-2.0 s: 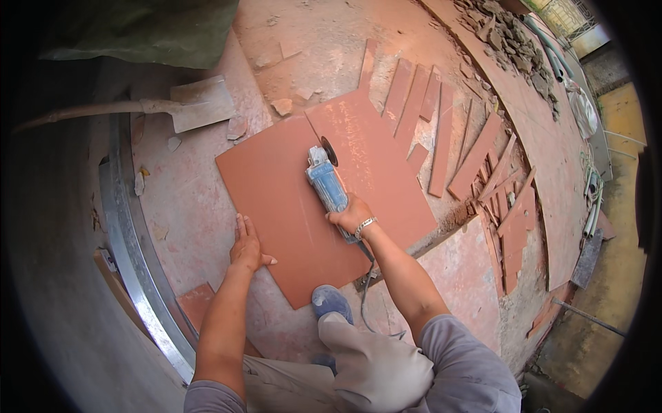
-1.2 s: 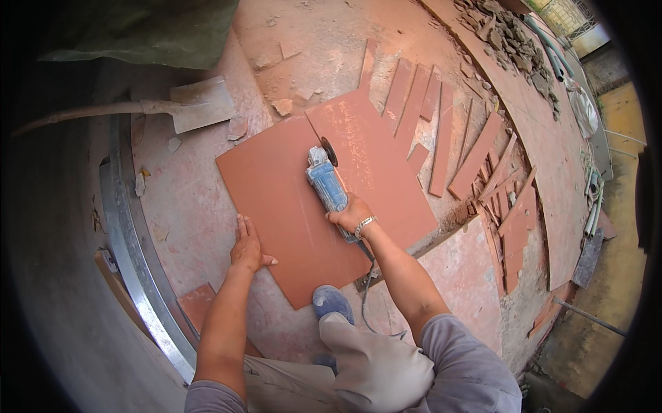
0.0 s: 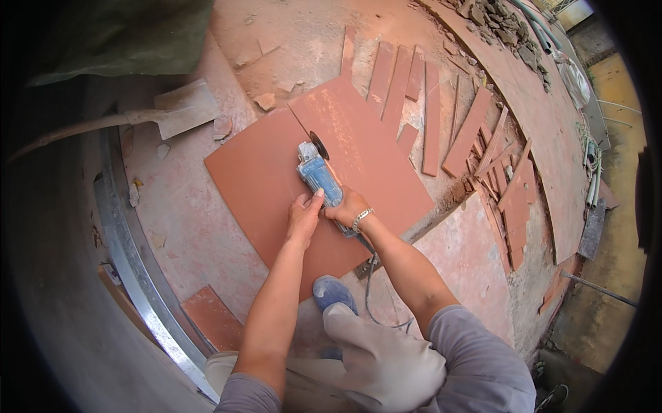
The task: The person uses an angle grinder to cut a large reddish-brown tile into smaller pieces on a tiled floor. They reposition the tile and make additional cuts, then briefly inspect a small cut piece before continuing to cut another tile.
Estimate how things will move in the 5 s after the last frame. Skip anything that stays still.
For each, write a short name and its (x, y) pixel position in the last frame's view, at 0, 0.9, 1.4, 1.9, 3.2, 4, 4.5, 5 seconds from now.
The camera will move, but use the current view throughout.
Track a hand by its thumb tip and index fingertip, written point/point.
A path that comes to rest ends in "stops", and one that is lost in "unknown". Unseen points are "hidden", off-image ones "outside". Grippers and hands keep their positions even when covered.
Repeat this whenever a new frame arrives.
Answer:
blue angle grinder: (321, 181) (320, 180) (321, 180) (324, 184) (325, 188) (329, 193) stops
left hand: (323, 192)/(314, 194) (330, 186)/(330, 195) (331, 186)/(331, 194) (334, 191)/(333, 196) (336, 197)/(336, 201) (339, 203)/(339, 207) stops
right hand: (325, 212)/(340, 196) (322, 211)/(339, 197) (324, 213)/(340, 198) (326, 217)/(341, 200) (329, 221)/(344, 206) (333, 228)/(347, 210) stops

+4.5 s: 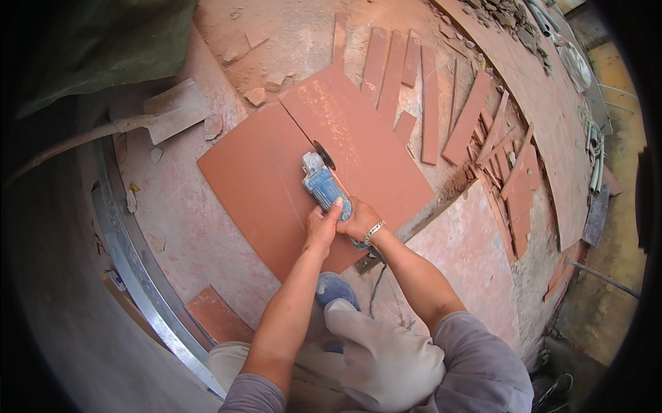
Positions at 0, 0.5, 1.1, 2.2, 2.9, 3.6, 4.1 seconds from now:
blue angle grinder: (326, 190) (327, 191) (318, 194) (329, 200) (346, 189) (311, 204) (304, 217)
left hand: (338, 200)/(338, 202) (339, 202)/(338, 204) (332, 208)/(334, 204) (326, 218)/(331, 210) (354, 260)/(325, 205) (330, 218)/(323, 200) (323, 234)/(323, 213)
right hand: (333, 225)/(347, 207) (334, 227)/(347, 208) (331, 226)/(345, 209) (335, 234)/(340, 215) (346, 204)/(338, 205) (328, 244)/(339, 203) (328, 257)/(336, 212)

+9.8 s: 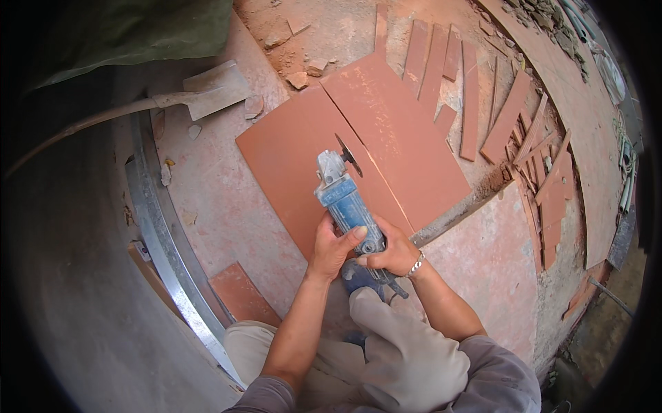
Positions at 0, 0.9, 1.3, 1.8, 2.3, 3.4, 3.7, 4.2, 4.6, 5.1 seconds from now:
blue angle grinder: (346, 209) (345, 210) (343, 210) (340, 211) (334, 215) (346, 233) (347, 236) (349, 241) (351, 254) (352, 261)
left hand: (365, 228)/(350, 198) (361, 230)/(350, 198) (355, 218)/(352, 202) (348, 216)/(352, 208) (333, 210)/(345, 208) (358, 246)/(357, 220) (357, 251)/(356, 230) (358, 261)/(358, 232) (360, 277)/(364, 233) (361, 287)/(364, 239)
right hand: (360, 262)/(359, 214) (357, 262)/(359, 213) (351, 260)/(356, 215) (345, 261)/(360, 217) (352, 256)/(355, 221) (385, 217)/(383, 162) (387, 221)/(386, 167) (391, 232)/(394, 178) (395, 250)/(401, 194) (398, 255)/(408, 195)

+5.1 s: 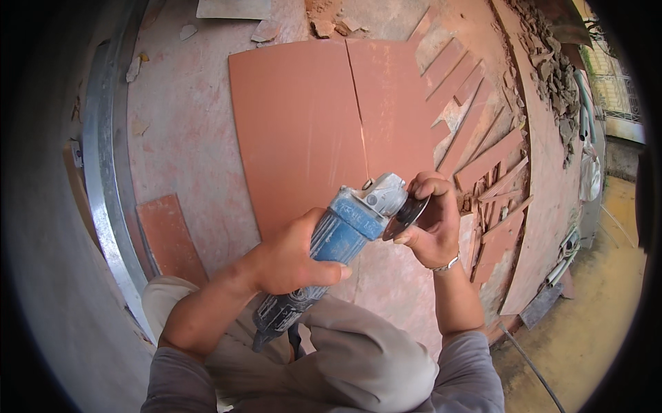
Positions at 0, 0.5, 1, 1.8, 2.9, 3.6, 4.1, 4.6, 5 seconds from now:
blue angle grinder: (337, 237) (318, 204) (291, 185) (289, 187) (293, 199) (304, 211) (312, 205) (338, 188) (401, 167)
left hand: (346, 271)/(353, 217) (336, 221)/(333, 201) (307, 182)/(308, 186) (300, 182)/(306, 181) (269, 192)/(317, 198) (297, 211)/(316, 210) (325, 229)/(327, 203) (350, 209)/(343, 179) (422, 176)/(414, 153)
right hand: (394, 247)/(415, 190) (456, 194)/(459, 156) (405, 185)/(394, 193) (377, 197)/(374, 197) (361, 201)/(378, 175) (370, 149)/(366, 156) (373, 161)/(363, 167) (402, 251)/(400, 253) (463, 351)/(460, 352)

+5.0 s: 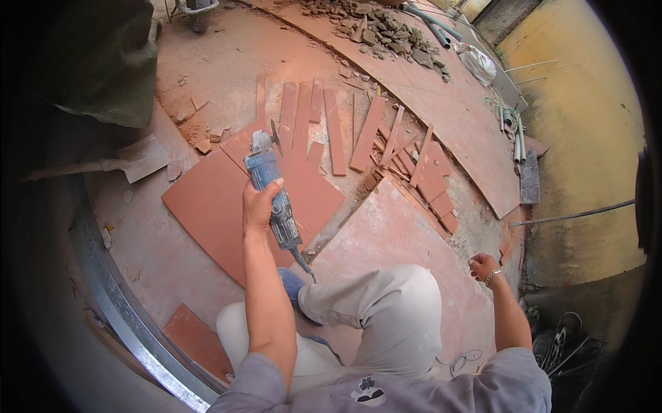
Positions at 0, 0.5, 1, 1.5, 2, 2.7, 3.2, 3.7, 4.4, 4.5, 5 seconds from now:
blue angle grinder: (270, 186) (283, 187) (272, 190) (286, 201) (281, 208) (278, 213) (256, 209) (269, 330) outside hidden hidden
short reddish-brown tile strip: (313, 158) (313, 158) (313, 158) (311, 162) (311, 159) (333, 143) (341, 160) (361, 206) (578, 187) (574, 195) (346, 114)
left hand: (279, 181)/(274, 175) (287, 188)/(289, 184) (269, 191)/(276, 189) (286, 203)/(288, 199) (283, 207)/(283, 202) (277, 215)/(282, 208) (267, 210)/(263, 194) (298, 339)/(258, 304) outside unknown
right hand: (469, 262)/(470, 265) (415, 246)/(418, 246) (395, 191)/(399, 191) (305, 160)/(317, 148) (309, 154)/(321, 141) (339, 136)/(350, 123) (367, 126)/(356, 134) (366, 212)/(364, 218) (538, 200)/(537, 179) (524, 211)/(518, 188) (337, 175)/(344, 142)

